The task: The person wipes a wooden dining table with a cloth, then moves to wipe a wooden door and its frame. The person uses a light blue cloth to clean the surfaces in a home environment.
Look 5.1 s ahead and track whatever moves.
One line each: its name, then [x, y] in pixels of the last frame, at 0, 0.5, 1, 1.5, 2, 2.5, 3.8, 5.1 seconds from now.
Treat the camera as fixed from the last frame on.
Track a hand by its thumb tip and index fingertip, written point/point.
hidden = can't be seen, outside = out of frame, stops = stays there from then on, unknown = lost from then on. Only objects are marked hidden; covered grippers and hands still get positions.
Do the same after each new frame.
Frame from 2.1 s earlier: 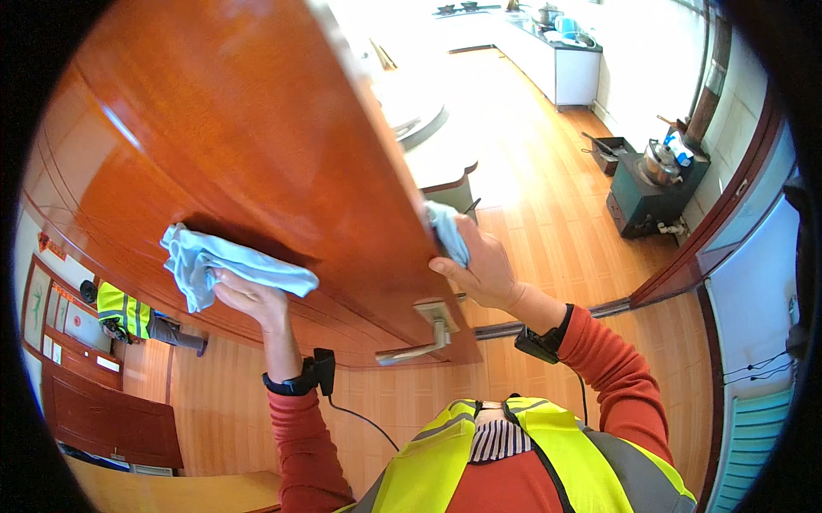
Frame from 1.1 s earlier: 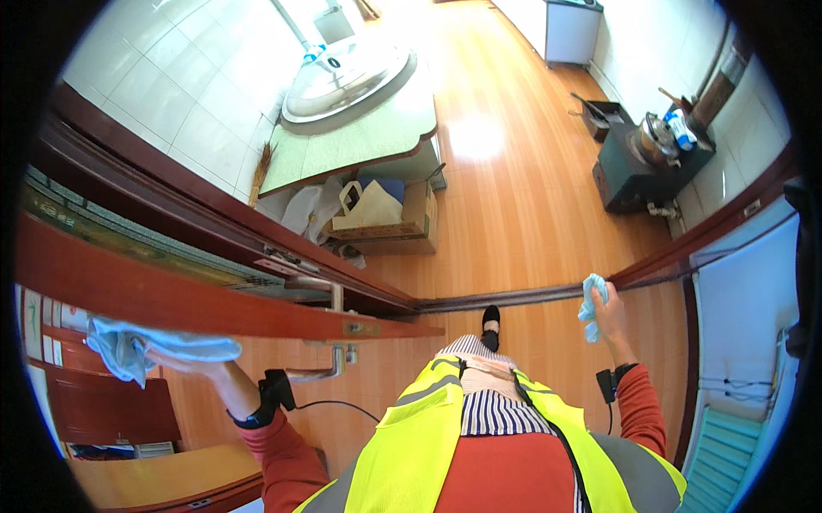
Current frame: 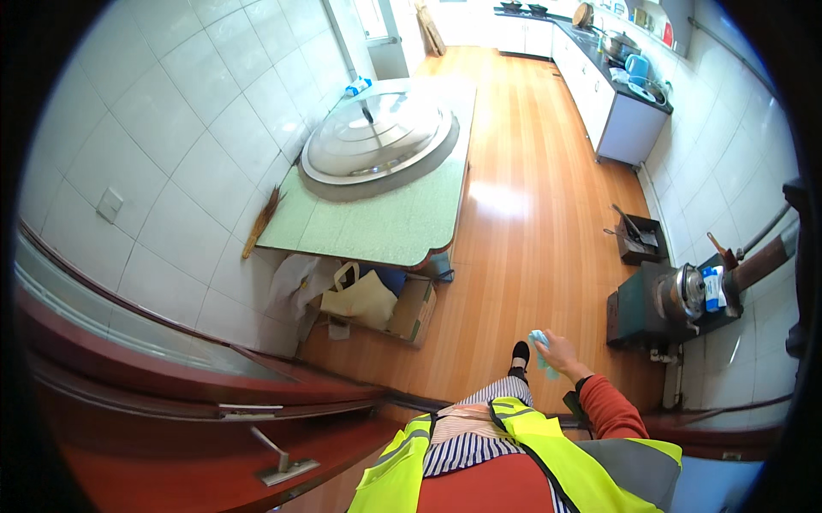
large pale gray-blue cloth: [191, 480] [227, 398] [418, 127] [491, 75] [497, 73] [489, 63] [557, 82] [648, 237]
small light blue cloth: [542, 349] [604, 286] [621, 256] [634, 210] [611, 158] [590, 135] [572, 133] [496, 177]
left hand: [279, 401]/[269, 387] [292, 301]/[264, 288] [409, 110]/[391, 108] [477, 61]/[471, 61] [487, 62]/[480, 64] [479, 53]/[472, 56] [544, 74]/[547, 84] [652, 250]/[650, 243]
right hand: [536, 342]/[544, 338] [600, 278]/[603, 278] [618, 246]/[621, 250] [629, 204]/[633, 210] [609, 154]/[609, 158] [586, 132]/[586, 136] [566, 134]/[564, 136] [497, 184]/[492, 185]

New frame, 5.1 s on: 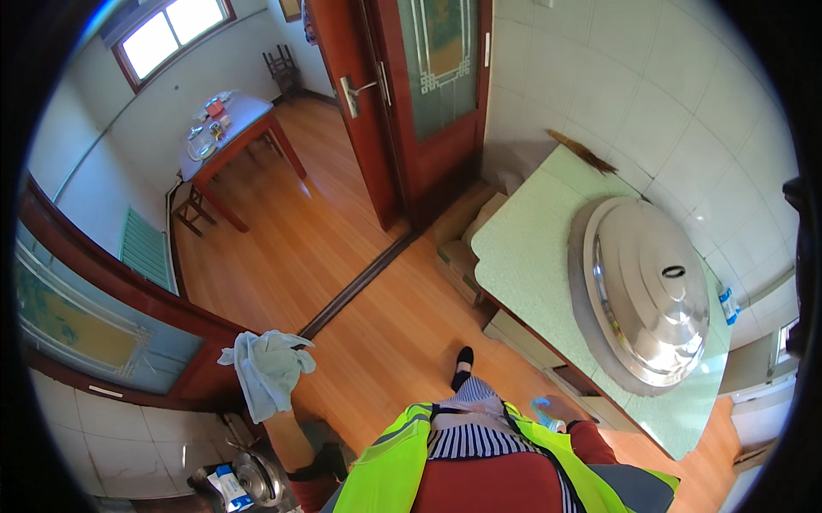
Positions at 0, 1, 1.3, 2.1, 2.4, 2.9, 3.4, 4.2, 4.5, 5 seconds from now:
large pale gray-blue cloth: [267, 368] [295, 139] [264, 83] [322, 25] [322, 23] [302, 18] [314, 15] stops
small light blue cloth: [545, 413] [529, 317] [523, 296] [473, 269] [470, 256] [479, 264] [484, 266] [447, 246] [397, 219] [387, 197]
red-brown wooden door with lever handle: [360, 103] [360, 103] [360, 103] [360, 103] [360, 103] [360, 103] [351, 40] [348, 43] [345, 47] [350, 35]
left hand: [253, 341]/[261, 357] [315, 134]/[311, 129] [276, 78]/[274, 76] [331, 31]/[331, 11] [327, 31]/[331, 7] [300, 12]/[294, 6] [308, 8]/[299, 8] [303, 9]/[300, 8] stops
right hand: [535, 407]/[540, 405] [522, 308]/[529, 311] [518, 285]/[526, 290] [470, 258]/[480, 265] [468, 247]/[478, 254] [475, 254]/[485, 262] [481, 255]/[489, 259] [445, 236]/[454, 241] [396, 210]/[404, 216] [384, 189]/[395, 194]

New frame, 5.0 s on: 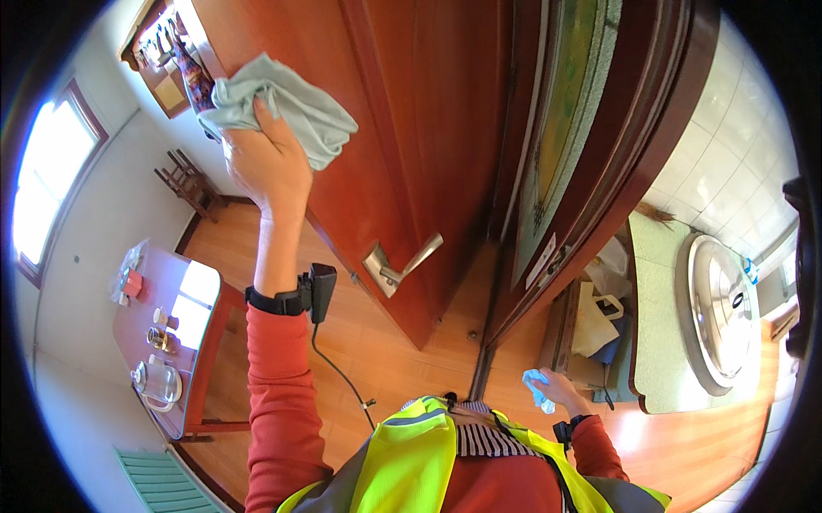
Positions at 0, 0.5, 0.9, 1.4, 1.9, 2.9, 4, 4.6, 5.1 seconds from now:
large pale gray-blue cloth: [289, 109] [310, 145] [273, 165] [391, 184] [410, 91] [383, 242] [333, 203] [422, 182] [371, 116]
small light blue cloth: [538, 389] [517, 345] [485, 234] [482, 209] [485, 233] [457, 216] [384, 275] [417, 229] hidden
red-brown wooden door with lever handle: [398, 141] [403, 131] [398, 110] [432, 71] [470, 79] [412, 83] [312, 83] [312, 83] [295, 79]
left hand: [265, 99]/[251, 95] [291, 125]/[295, 119] [268, 165]/[291, 144] [394, 237]/[420, 192] [436, 128]/[436, 91] [409, 267]/[400, 211] [314, 236]/[307, 217] [257, 163]/[246, 145] [266, 116]/[239, 120]
right hand: [533, 382]/[539, 376] [515, 340]/[521, 331] [482, 242]/[492, 218] [420, 260]/[468, 204] [414, 254]/[482, 208] [399, 247]/[447, 201] [388, 241]/[385, 193] [447, 159]/[443, 157] [345, 126]/[362, 107]

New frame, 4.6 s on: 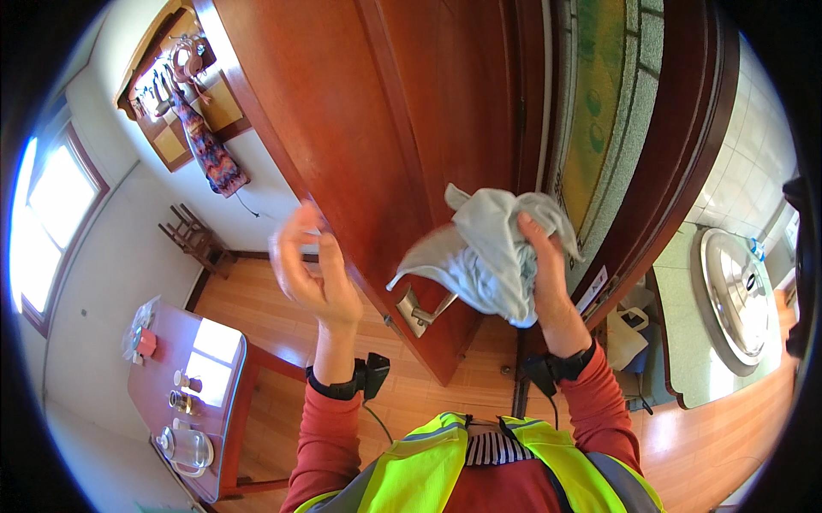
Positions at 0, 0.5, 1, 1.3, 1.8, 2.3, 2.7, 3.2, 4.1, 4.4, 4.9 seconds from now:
large pale gray-blue cloth: [495, 237] [428, 170] [390, 124] [397, 74] [464, 44] [500, 74] [487, 103] [400, 133] [432, 218] [503, 255] [554, 279]
small light blue cloth: [495, 285] hidden hidden hidden hidden hidden hidden hidden [443, 265] hidden hidden
red-brown wooden door with lever handle: [398, 147] [357, 130] [343, 111] [336, 101] [359, 90] [362, 109] [351, 113] [345, 114] [353, 148] [375, 150] [407, 163]
left hand: [329, 228]/[311, 208] [321, 172]/[284, 176] [299, 171]/[267, 172] [278, 176]/[255, 174] [247, 186]/[230, 193] [236, 191]/[227, 200] [242, 186]/[228, 192] [264, 170]/[242, 172] [297, 159]/[269, 165] [302, 162]/[271, 168] [322, 170]/[282, 178]
right hand: [521, 214]/[509, 210] [402, 181]/[416, 160] [376, 147]/[379, 127] [392, 91]/[390, 73] [461, 41]/[464, 29] [501, 70]/[503, 56] [485, 102]/[488, 89] [385, 151]/[385, 139] [447, 196]/[436, 197] [524, 229]/[511, 224] [584, 249]/[568, 240]

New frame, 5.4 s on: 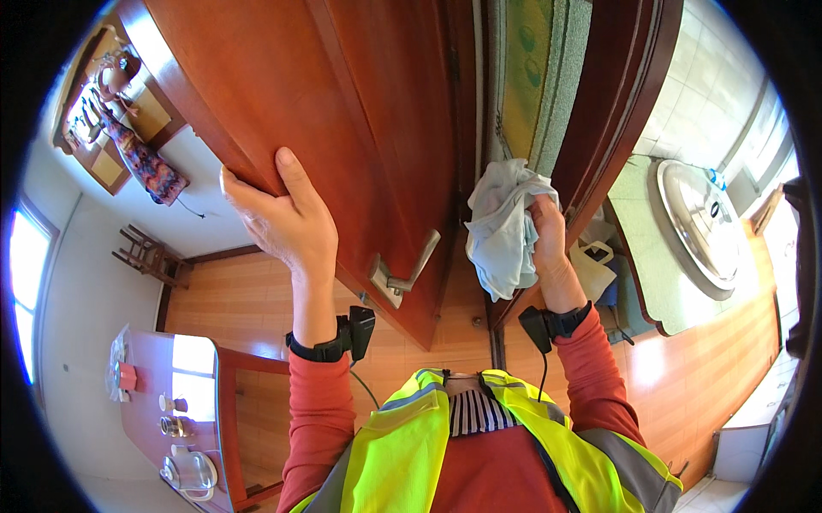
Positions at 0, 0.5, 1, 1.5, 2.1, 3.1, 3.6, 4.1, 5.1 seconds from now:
large pale gray-blue cloth: [503, 221] [512, 209] [529, 216] [542, 220] [562, 247] [580, 258] [598, 259] [595, 309] [600, 302]
small light blue cloth: hidden [511, 245] [498, 263] [473, 267] [486, 294] [524, 295] [554, 305] [493, 319] [529, 327]
red-brown wooden door with lever handle: [347, 128] [386, 113] stops
left hand: [288, 150]/[226, 160] [512, 297]/[456, 224] [503, 286]/[499, 247] [469, 263]/[473, 243] [515, 303]/[500, 264] [556, 311]/[555, 283] [568, 311]/[574, 287] [518, 269]/[524, 276] [575, 312]/[577, 286]
right hand: [535, 188]/[512, 179] [545, 194]/[522, 183] [543, 212]/[521, 200] [556, 221]/[523, 213] [609, 235]/[567, 214] [614, 255]/[594, 225] [605, 300]/[604, 244] [618, 290]/[602, 286] [607, 302]/[606, 289]

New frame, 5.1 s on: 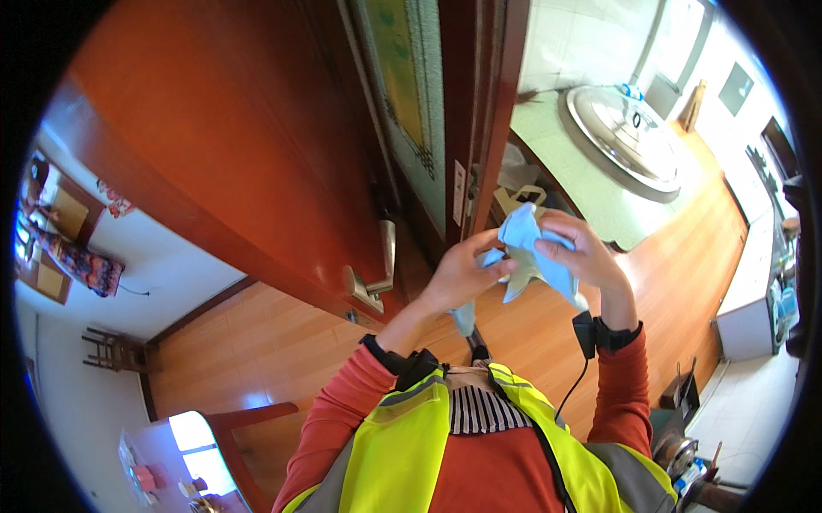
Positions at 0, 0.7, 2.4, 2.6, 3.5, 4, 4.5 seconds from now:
large pale gray-blue cloth: [533, 250] [493, 261] [217, 198] [188, 202] [163, 47] [191, 77] outside
small light blue cloth: [470, 298] [446, 238] [231, 291] [207, 294] [142, 299] [141, 304] [139, 320]
red-brown wooden door with lever handle: [244, 147] [244, 147] [166, 129] [152, 132] [141, 174] [151, 171] [160, 155]
left hand: [511, 268]/[506, 241] [466, 226]/[462, 212] [248, 253]/[190, 257] [221, 258]/[175, 265] [142, 278]/[140, 274] [139, 287]/[133, 287] [133, 304]/[129, 305]
right hand: [539, 248]/[535, 235] [519, 246]/[520, 249] [197, 257]/[188, 146] [175, 260]/[151, 181] [133, 57]/[137, 30] [172, 100]/[171, 72] [208, 10]/outside

